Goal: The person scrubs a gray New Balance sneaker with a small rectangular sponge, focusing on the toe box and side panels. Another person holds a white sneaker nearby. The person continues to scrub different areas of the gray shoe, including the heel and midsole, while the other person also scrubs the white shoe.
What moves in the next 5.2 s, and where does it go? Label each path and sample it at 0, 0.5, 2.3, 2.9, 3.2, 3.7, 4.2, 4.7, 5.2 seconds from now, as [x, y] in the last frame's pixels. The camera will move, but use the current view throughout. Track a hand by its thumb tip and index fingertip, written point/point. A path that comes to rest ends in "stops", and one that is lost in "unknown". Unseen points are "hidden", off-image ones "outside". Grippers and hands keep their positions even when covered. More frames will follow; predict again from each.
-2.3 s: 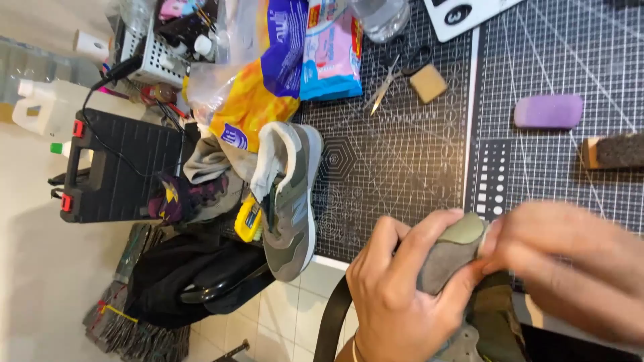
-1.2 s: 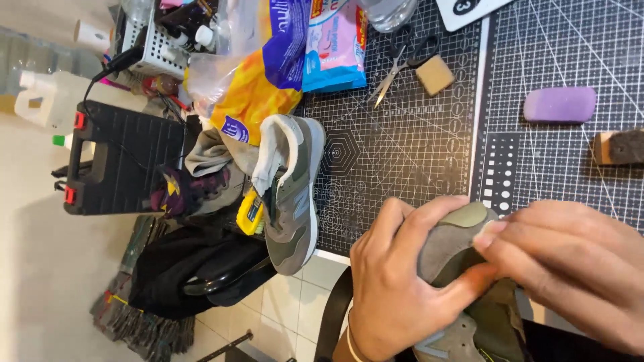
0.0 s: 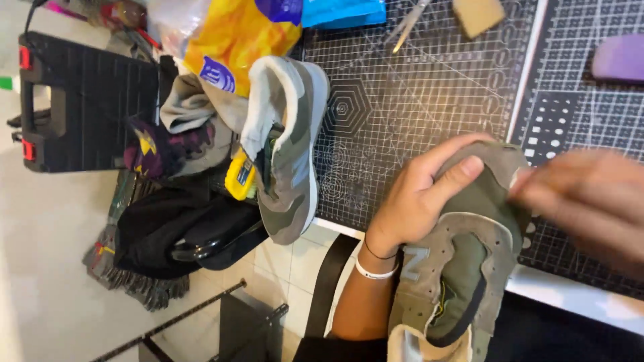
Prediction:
gray and olive New Balance sneaker: [458, 256] [450, 250] [404, 269] [406, 265] [410, 271] [460, 261] [449, 293] [459, 298] [459, 298]
small scrap of sandpaper: [515, 181] [489, 164] hidden hidden hidden hidden hidden [502, 177] hidden
left hand: [474, 162]/[492, 140] [437, 162]/[459, 140] [421, 176]/[454, 169] [428, 166]/[458, 160] [437, 174]/[466, 166] [441, 156]/[457, 136] [426, 208]/[477, 154] [455, 197]/[501, 154] [449, 192]/[507, 150]
right hand: [554, 236]/[523, 189] [514, 200]/[492, 168] [504, 283]/[459, 241] [503, 310]/[459, 268] [503, 232]/[494, 230] [528, 175]/[516, 173] [589, 147]/[564, 140] [552, 240]/[512, 200] [579, 184]/[535, 172]

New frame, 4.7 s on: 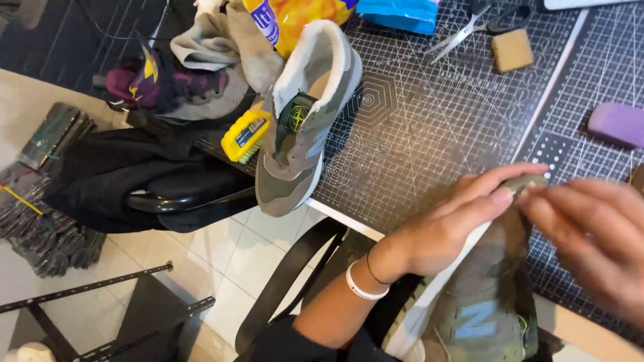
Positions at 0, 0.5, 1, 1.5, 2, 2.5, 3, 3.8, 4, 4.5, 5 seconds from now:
gray and olive New Balance sneaker: [478, 287] [476, 287] [480, 292] [483, 289] [515, 294] [507, 286] [502, 284] [473, 286] [464, 290] [448, 311] [505, 297]
small scrap of sandpaper: [523, 193] hidden hidden hidden [534, 182] [515, 194] [511, 196] hidden hidden hidden hidden
left hand: [505, 193]/[543, 169] [506, 186]/[540, 168] [511, 186]/[549, 172] [511, 190]/[548, 173] [523, 196]/[555, 172] [512, 196]/[548, 169] [505, 193]/[543, 168] [505, 193]/[541, 172] [508, 196]/[544, 177] [505, 200]/[543, 191] [498, 244]/[517, 177]
right hand: [554, 253]/[528, 214] [577, 214]/[543, 197] [553, 262]/[532, 211] [557, 269]/[538, 244] [550, 238]/[540, 222] [533, 242]/[505, 223] [526, 260]/[502, 245] [481, 304]/[466, 274] [450, 281]/[443, 268] [497, 189]/[534, 161] unknown

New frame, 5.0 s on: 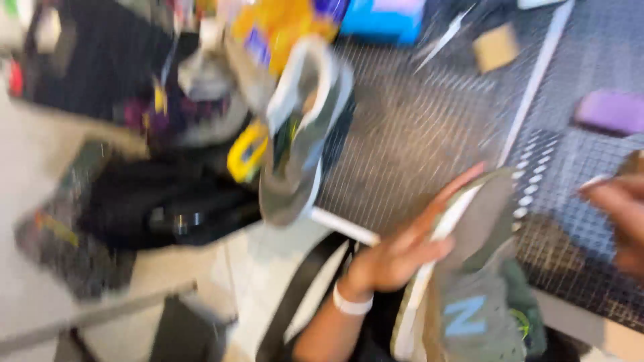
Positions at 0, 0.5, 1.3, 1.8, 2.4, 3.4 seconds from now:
gray and olive New Balance sneaker: [471, 282] [444, 254] [515, 277] [464, 227] [497, 224] [484, 226]
tan rectangular sponge block: [496, 47] [496, 47] [480, 35] [580, 59] [604, 127] hidden
left hand: [455, 232]/[474, 166] [403, 193]/[431, 193] [506, 217]/[517, 157] [455, 196]/[491, 131] [478, 183]/[514, 126] [473, 186]/[509, 129]

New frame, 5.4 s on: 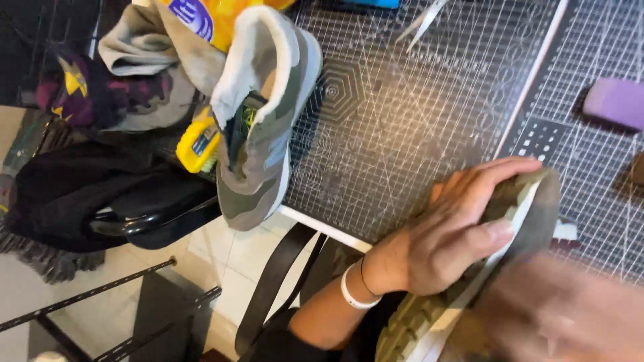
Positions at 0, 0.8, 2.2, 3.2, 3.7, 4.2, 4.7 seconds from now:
gray and olive New Balance sneaker: [473, 287] [507, 289] [503, 297] [524, 296] [523, 291] [522, 288] [473, 270]
tan rectangular sponge block: hidden hidden hidden [555, 168] [570, 163] [557, 190] [586, 158]
left hand: [503, 227]/[541, 169] [503, 220]/[546, 158] [489, 224]/[535, 160] [472, 218]/[522, 161] [473, 215]/[519, 160] [473, 212]/[522, 161] [426, 308]/[409, 230]
right hand: [486, 332]/[470, 317] [522, 298]/[512, 261] [551, 221]/[528, 221] [580, 181]/[558, 168] [567, 183]/[566, 152] [559, 199]/[553, 176] [578, 158]/[570, 131]

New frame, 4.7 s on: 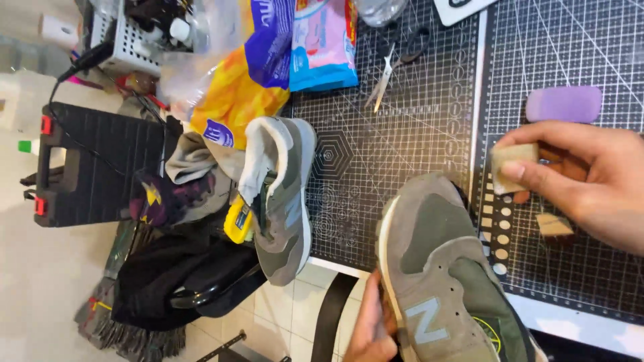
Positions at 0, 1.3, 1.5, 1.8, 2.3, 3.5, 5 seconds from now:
gray and olive New Balance sneaker: [448, 282] [360, 253] [359, 255] [362, 255] [371, 270] [379, 262] [404, 251]
tan rectangular sponge block: [514, 167] [518, 160] [501, 174] [474, 185] hidden hidden hidden
left hand: [405, 320]/[395, 258] [295, 329]/[277, 293] [293, 330]/[274, 288] [307, 346]/[300, 310] [309, 353]/[279, 310] [324, 355]/[303, 308] [362, 348]/[305, 308]
right hand: [505, 169]/[496, 148] [517, 169]/[505, 150] [515, 177]/[488, 169] [508, 184]/[463, 197] [501, 197]/[468, 193] [475, 286]/[452, 275] [530, 197]/[493, 194]

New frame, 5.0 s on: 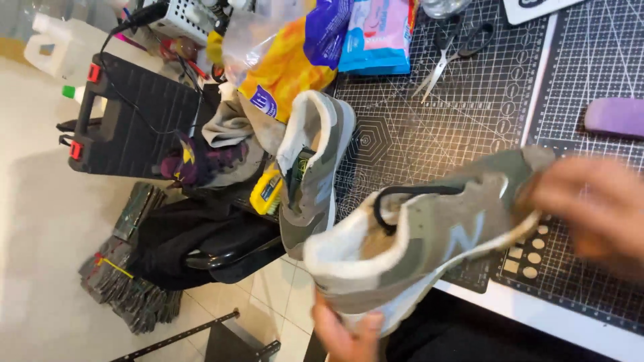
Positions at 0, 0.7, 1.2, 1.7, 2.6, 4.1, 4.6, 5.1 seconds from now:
gray and olive New Balance sneaker: [428, 233] [469, 195] [472, 193] [457, 200] [485, 228] [463, 181] stops
tan rectangular sponge block: hidden hidden hidden [562, 163] [450, 332] [600, 335] outside outside
left hand: [376, 316]/[322, 276] [452, 282]/[391, 235] [457, 280]/[392, 232] [422, 293]/[349, 228] [464, 344]/[378, 256] [594, 330]/[586, 317] outside outside
right hand: [566, 193]/[531, 183] [552, 182]/[519, 172] [562, 176]/[523, 162] [570, 171]/[559, 154] [492, 350]/[464, 331] [579, 335]/[565, 312] unknown

